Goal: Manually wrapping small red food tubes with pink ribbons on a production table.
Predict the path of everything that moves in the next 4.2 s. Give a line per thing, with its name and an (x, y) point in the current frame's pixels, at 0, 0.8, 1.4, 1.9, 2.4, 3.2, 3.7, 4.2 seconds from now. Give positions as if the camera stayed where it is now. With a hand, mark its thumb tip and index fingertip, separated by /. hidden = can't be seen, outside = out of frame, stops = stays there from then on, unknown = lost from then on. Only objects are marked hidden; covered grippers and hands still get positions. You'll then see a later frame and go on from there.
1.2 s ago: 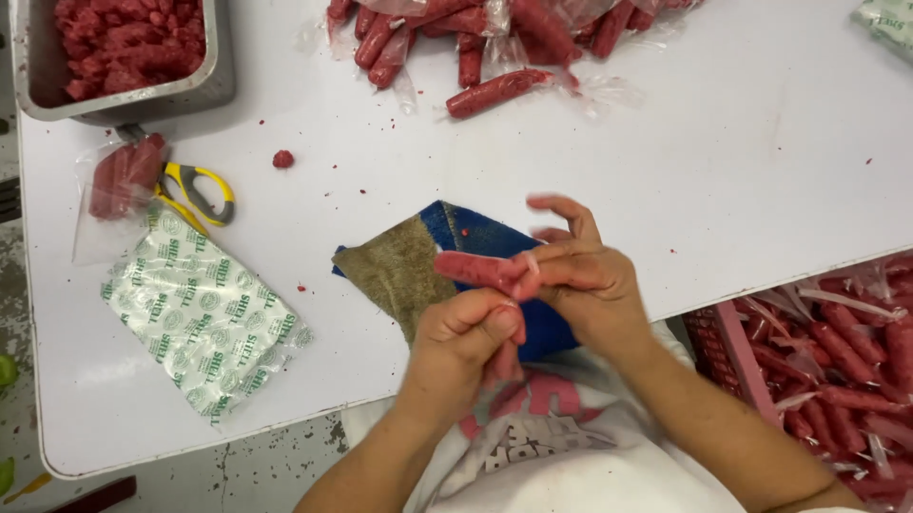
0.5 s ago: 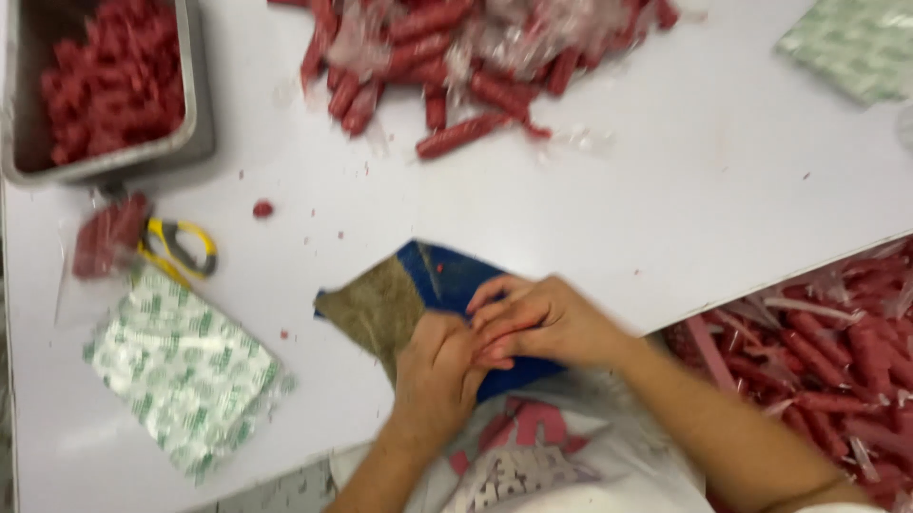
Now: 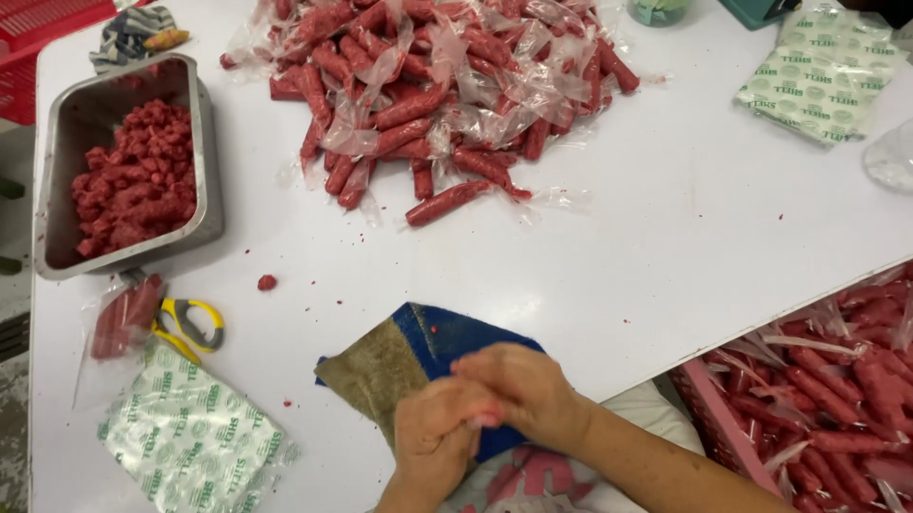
red food tube in clear plastic: (482, 167) (589, 268) (466, 457) outside (495, 425) (482, 357) hidden hidden
red food tube in clear plastic: (447, 202) (447, 202) (447, 202) (447, 202) (447, 202) (447, 202) (507, 228) (515, 376)
left hand: (489, 408)/(502, 414) (561, 171)/(578, 169) (451, 401)/(521, 438) (507, 459)/(500, 471) (504, 430)/(472, 396) (482, 335)/(471, 341) (531, 221)/(524, 226) (511, 381)/(548, 388)
right hand: (489, 411)/(461, 369) (580, 197)/(558, 203) (507, 389)/(508, 392) (540, 493)/(543, 495) (502, 412)/(500, 426) (521, 379)/(498, 362) (642, 290)/(619, 246) (544, 363)/(493, 333)

